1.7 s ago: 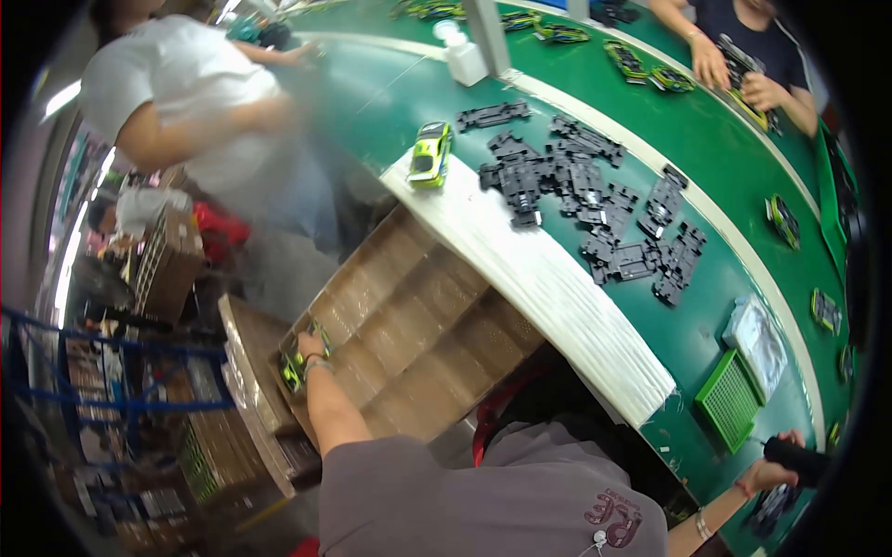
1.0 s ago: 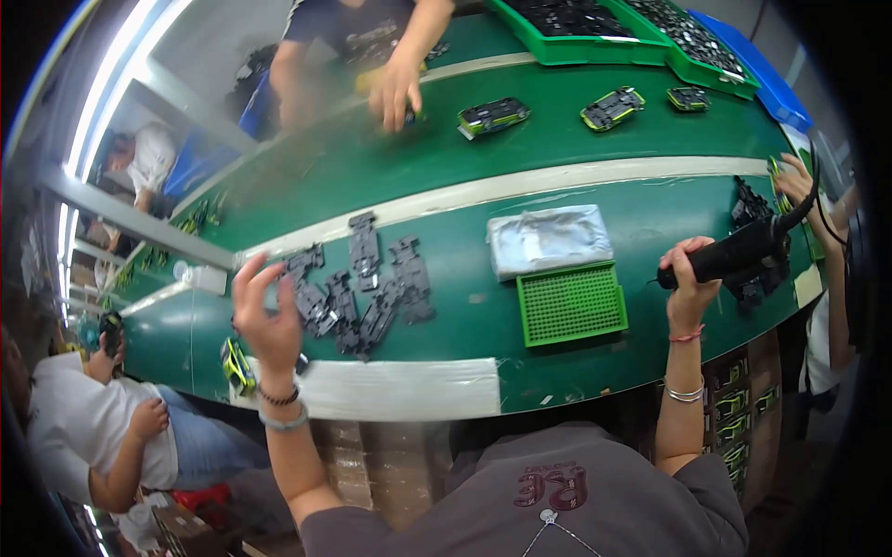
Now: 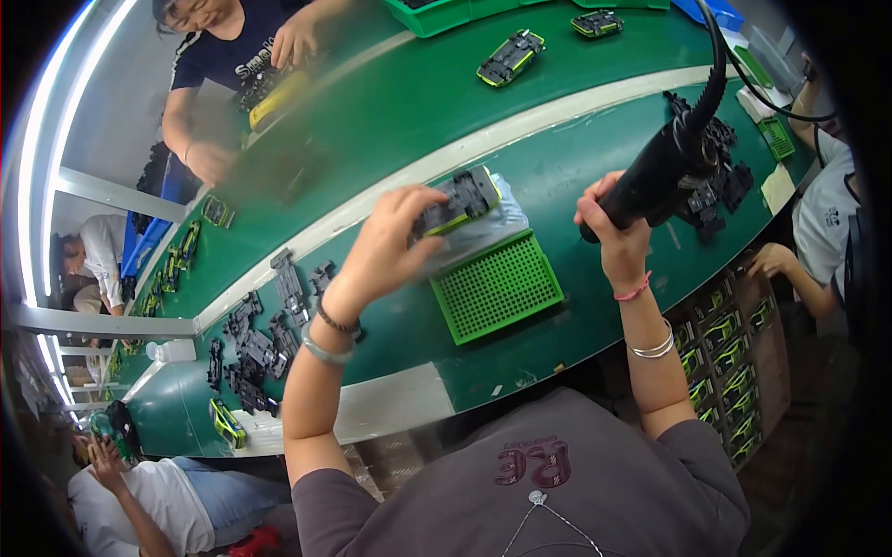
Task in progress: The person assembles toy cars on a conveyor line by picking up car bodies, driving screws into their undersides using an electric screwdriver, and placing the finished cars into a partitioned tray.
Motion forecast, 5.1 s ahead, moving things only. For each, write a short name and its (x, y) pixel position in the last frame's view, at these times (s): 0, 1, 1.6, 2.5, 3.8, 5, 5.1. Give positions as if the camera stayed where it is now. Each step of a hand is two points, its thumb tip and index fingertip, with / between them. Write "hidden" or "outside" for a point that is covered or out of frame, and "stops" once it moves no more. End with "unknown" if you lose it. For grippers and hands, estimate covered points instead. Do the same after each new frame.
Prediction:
black electric screwdriver: (652, 178) (656, 178) (655, 179) (662, 177) (656, 174) (527, 187) (514, 188)
lime green toy car: (454, 203) (465, 222) (454, 229) (452, 232) (461, 223) (452, 224) (452, 222)
left hand: (437, 239)/(442, 196) (459, 251)/(455, 215) (440, 218)/(438, 184) (434, 232)/(471, 225) (448, 251)/(455, 214) stops
right hand: (578, 200)/(597, 195) (585, 203)/(596, 199) (597, 193)/(602, 194) (606, 189)/(610, 190) (636, 219)/(603, 188) (557, 260)/(467, 226) (541, 260)/(460, 226)

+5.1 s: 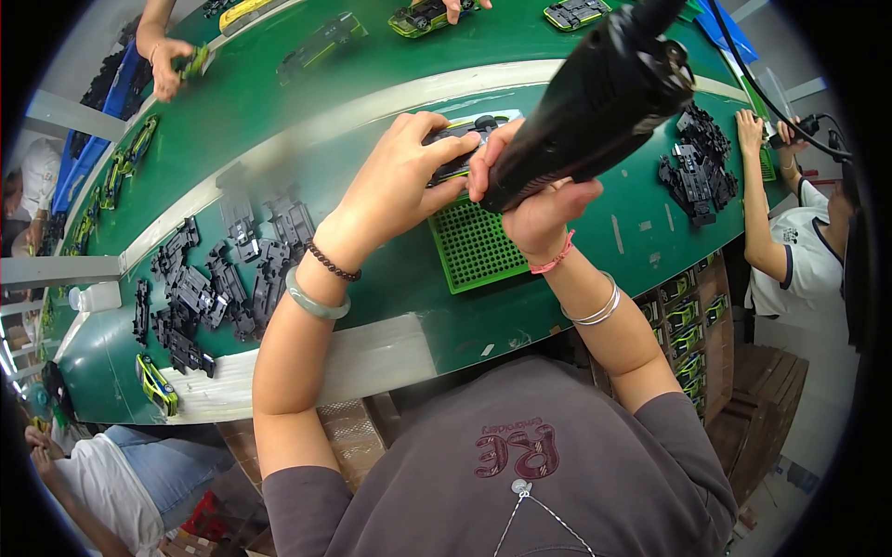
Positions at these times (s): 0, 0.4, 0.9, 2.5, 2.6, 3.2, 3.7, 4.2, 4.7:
black electric screwdriver: (585, 118) (647, 119) (640, 44) (623, 125) (622, 124) (588, 131) (479, 26) (406, 41) (406, 34)
lime green toy car: (464, 148) (467, 151) (474, 152) (470, 149) (469, 149) (464, 149) (435, 163) (447, 155) (451, 155)
left hand: (458, 180)/(475, 141) (458, 180)/(476, 141) (458, 182)/(476, 141) (459, 180)/(476, 141) (458, 180)/(476, 140) (455, 185)/(472, 140) (404, 193)/(395, 141) (408, 201)/(388, 151) (412, 204)/(404, 143)
right hand: (618, 201)/(491, 149) (687, 213)/(529, 130) (693, 110)/(550, 59) (663, 204)/(518, 154) (660, 202)/(517, 153) (634, 215)/(489, 168) (603, 70)/(395, 70) (454, 60)/(370, 101) (459, 53)/(366, 102)

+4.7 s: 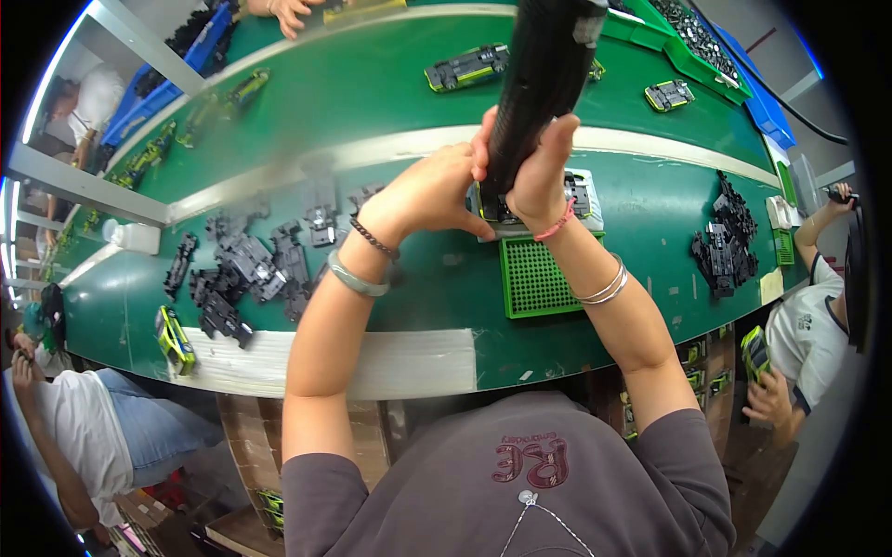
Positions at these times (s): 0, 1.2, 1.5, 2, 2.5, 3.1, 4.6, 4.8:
black electric screwdriver: (537, 91) (718, 241) (708, 224) (712, 190) (720, 232) (706, 231) (674, 217) (668, 211)
lime green toy car: (530, 198) (425, 40) (311, 108) (234, 486) (275, 476) hidden hidden hidden
lime green toy car: (467, 67) (467, 67) (467, 67) (467, 67) (467, 67) (515, 65) (551, 197) (549, 198)
left hand: (489, 232)/(494, 177) (422, 50)/(429, 30) (299, 114)/(314, 92) (237, 488)/(225, 483) (250, 454)/(245, 463) (475, 85)/(475, 56) (526, 222)/(541, 182) (528, 221)/(543, 181)
right hand: (580, 122)/(482, 135) (723, 279)/(671, 227) (717, 262)/(664, 211) (729, 223)/(678, 180) (723, 269)/(680, 213) (706, 277)/(661, 221) (687, 281)/(585, 220) (684, 278)/(584, 217)

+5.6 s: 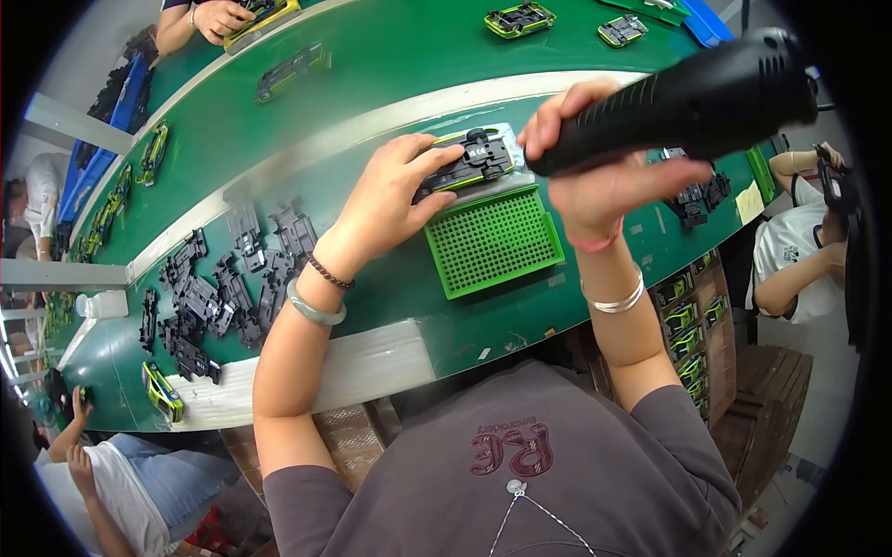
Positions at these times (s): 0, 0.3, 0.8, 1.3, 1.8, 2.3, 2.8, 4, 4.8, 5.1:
black electric screwdriver: (669, 111) (615, 58) (569, 51) (546, 52) (615, 144) (591, 148) (640, 125) (388, 60) (675, 150) (649, 151)
lime green toy car: (463, 164) (461, 166) (462, 165) (462, 166) (461, 165) (453, 165) (446, 166) (449, 167) (350, 132) (169, 169)
right hand: (713, 196)/(568, 108) (659, 119)/(530, 80) (614, 80)/(507, 81) (589, 69)/(494, 91) (661, 226)/(520, 172) (622, 220)/(495, 186) (696, 214)/(532, 152) (414, 85)/(367, 142) (696, 202)/(615, 140) (665, 201)/(596, 159)

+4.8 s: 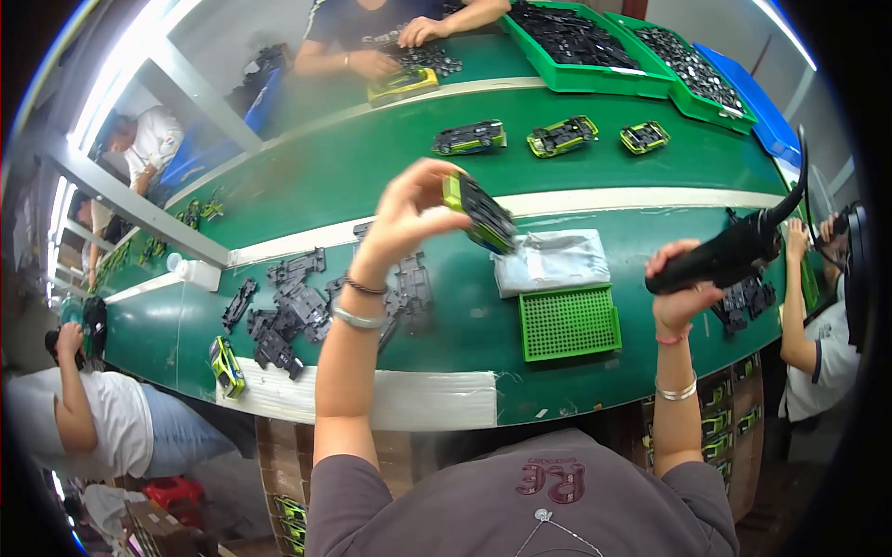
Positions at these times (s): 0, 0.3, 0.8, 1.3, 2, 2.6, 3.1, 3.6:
black electric screwdriver: (715, 259) (698, 261) (696, 270) (690, 259) (707, 249) (679, 265) (682, 263) (683, 257)
lime green toy car: (479, 213) (305, 188) (374, 153) (285, 216) (293, 490) hidden hidden hidden
lime green toy car: (470, 136) (470, 136) (470, 136) (470, 136) (470, 136) (470, 136) (506, 132) (521, 147)
left hand: (468, 221)/(467, 175) (309, 174)/(301, 155) (378, 141)/(371, 128) (275, 226)/(273, 204) (287, 480)/(281, 488) (193, 393)/(179, 394) (495, 145)/(493, 121) (498, 173)/(504, 142)
right hand: (725, 301)/(672, 250) (704, 301)/(657, 266) (708, 303)/(659, 269) (707, 288)/(657, 256) (715, 282)/(673, 246) (678, 305)/(645, 266) (683, 294)/(641, 272) (684, 285)/(641, 267)

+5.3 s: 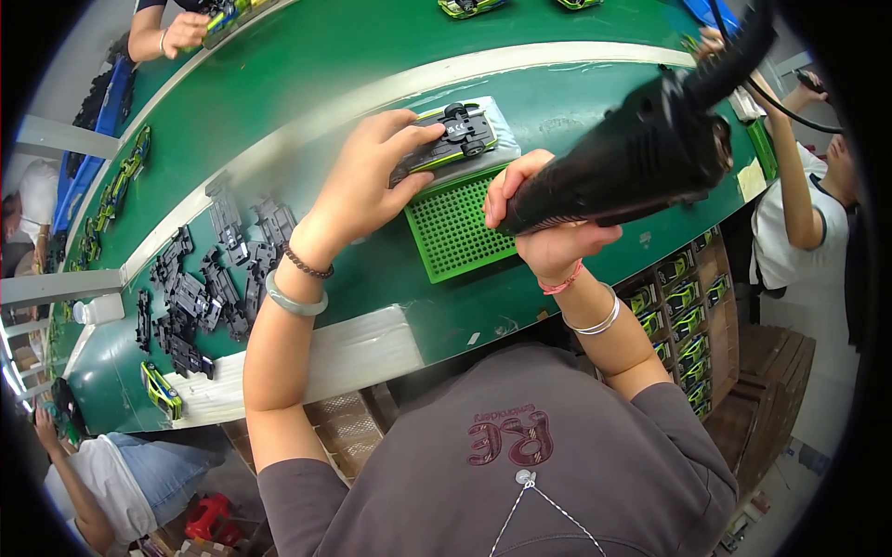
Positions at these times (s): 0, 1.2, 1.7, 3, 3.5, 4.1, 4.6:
black electric screwdriver: (620, 160) (560, 20) (531, 29) (597, 146) (569, 22) (371, 45) (563, 81)
lime green toy car: hidden (444, 140) hidden (440, 142) (416, 146) stops
right hand: (640, 239)/(506, 184) (609, 57)/(488, 54) (573, 35)/(475, 64) (623, 219)/(491, 180) (665, 120)/(420, 61) (416, 75)/(337, 109) (626, 156)/(472, 115)

